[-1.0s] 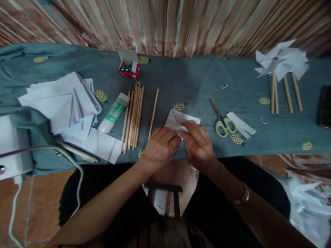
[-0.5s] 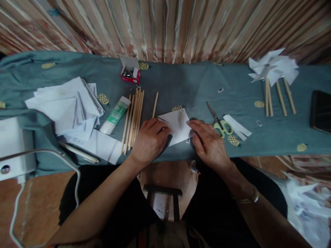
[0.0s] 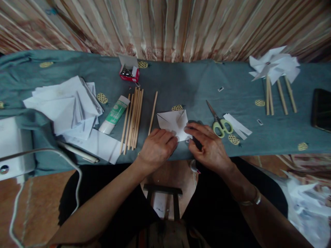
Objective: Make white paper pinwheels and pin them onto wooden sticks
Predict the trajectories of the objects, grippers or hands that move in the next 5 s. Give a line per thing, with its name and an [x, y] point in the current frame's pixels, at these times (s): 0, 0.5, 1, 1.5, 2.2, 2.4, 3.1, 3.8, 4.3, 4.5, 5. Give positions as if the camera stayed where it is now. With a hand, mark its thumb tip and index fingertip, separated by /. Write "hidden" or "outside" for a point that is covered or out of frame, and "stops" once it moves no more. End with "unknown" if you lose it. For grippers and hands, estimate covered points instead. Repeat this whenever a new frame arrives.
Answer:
left hand: [177, 141]/[175, 141] [178, 141]/[175, 141] [182, 145]/[176, 143] [179, 145]/[176, 145] [179, 144]/[178, 143] [179, 145]/[178, 143] [178, 145]/[177, 143] [178, 144]/[178, 142] [169, 139]/[175, 135] [168, 141]/[177, 135] [177, 145]/[177, 142]
right hand: [191, 140]/[184, 131] [192, 140]/[184, 132] [190, 138]/[185, 138] [184, 134]/[181, 135] [182, 133]/[180, 133] [182, 133]/[180, 134] [181, 136]/[175, 133] [194, 134]/[183, 127] [195, 134]/[187, 125] [195, 135]/[187, 126] [192, 140]/[182, 133]

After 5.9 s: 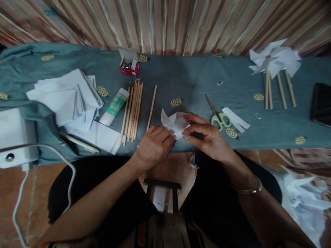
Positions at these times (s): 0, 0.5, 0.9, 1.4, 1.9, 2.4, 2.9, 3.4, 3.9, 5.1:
right hand: [185, 136]/[182, 136] [179, 130]/[178, 131] [178, 129]/[176, 131] [177, 129]/[176, 131] [178, 129]/[176, 130] [177, 129]/[174, 129] [177, 135]/[170, 132] [178, 136]/[169, 131] [179, 135]/[169, 132] [190, 130]/[185, 128]

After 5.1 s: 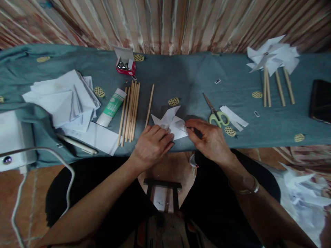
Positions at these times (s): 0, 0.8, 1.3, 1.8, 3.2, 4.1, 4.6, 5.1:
left hand: [173, 142]/[172, 138] [171, 139]/[169, 138] [170, 138]/[170, 137] [170, 139]/[169, 139] [170, 139]/[169, 138] [159, 130]/[162, 128] [163, 125]/[163, 126] [164, 125]/[164, 126]
right hand: [188, 130]/[182, 128] [191, 135]/[181, 128] [182, 129]/[180, 128] [175, 126]/[170, 127] [174, 129]/[164, 128] [178, 134]/[167, 129] [179, 134]/[169, 128] [179, 134]/[168, 125]

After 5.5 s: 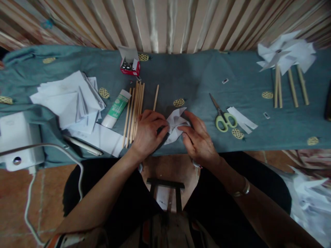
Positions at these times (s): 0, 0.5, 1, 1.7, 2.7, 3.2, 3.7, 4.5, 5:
white paper pinwheel: [175, 125] [175, 125] [175, 125] [174, 125] [172, 126] [171, 125] [168, 121] [168, 122] [170, 124]
left hand: [169, 126]/[168, 128] [170, 125]/[169, 128] [170, 125]/[169, 128] [171, 125]/[169, 127] [161, 131]/[164, 125] [166, 132]/[163, 125] [170, 128]/[169, 120] [173, 125]/[169, 118] [175, 129]/[171, 118]
right hand: [185, 135]/[177, 130] [184, 135]/[175, 130] [184, 135]/[175, 130] [182, 135]/[173, 127] [178, 134]/[171, 129] [176, 128]/[171, 129] [171, 136]/[166, 122] [172, 147]/[167, 125] [176, 146]/[171, 127]

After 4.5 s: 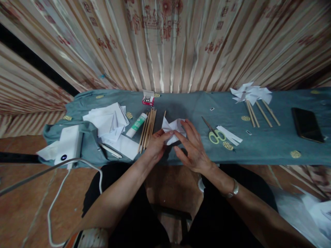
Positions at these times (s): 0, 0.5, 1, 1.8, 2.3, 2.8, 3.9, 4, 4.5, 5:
white paper pinwheel: [173, 130] [175, 131] [179, 131] [183, 132] [184, 133] [183, 133] [174, 130] [174, 132] [179, 133] [176, 132]
left hand: [176, 131]/[174, 129] [178, 134]/[175, 129] [180, 134]/[177, 128] [186, 134]/[183, 129] [187, 136]/[183, 135] [185, 136]/[183, 134] [175, 131]/[173, 131] [177, 133]/[174, 134] [182, 136]/[179, 136] [178, 132]/[176, 132]
right hand: [176, 148]/[172, 131] [179, 146]/[175, 133] [186, 134]/[190, 120] [184, 134]/[189, 121] [184, 135]/[186, 125] [183, 135]/[185, 125] [182, 133]/[180, 122] [177, 136]/[176, 124] [177, 133]/[176, 130] [180, 128]/[178, 126]

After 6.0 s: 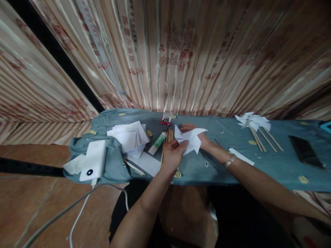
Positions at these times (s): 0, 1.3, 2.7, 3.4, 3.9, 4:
white paper pinwheel: [189, 139] [180, 136] [179, 136] [190, 139] [193, 140] [194, 140]
left hand: [192, 141]/[188, 140] [182, 138]/[180, 137] [181, 136]/[179, 136] [193, 140]/[189, 139] [196, 141]/[192, 140] [197, 142]/[192, 140]
right hand: [179, 132]/[180, 129] [168, 119]/[167, 119] [187, 133]/[186, 135] [206, 150]/[202, 150] [201, 156]/[198, 158] [201, 156]/[198, 158]

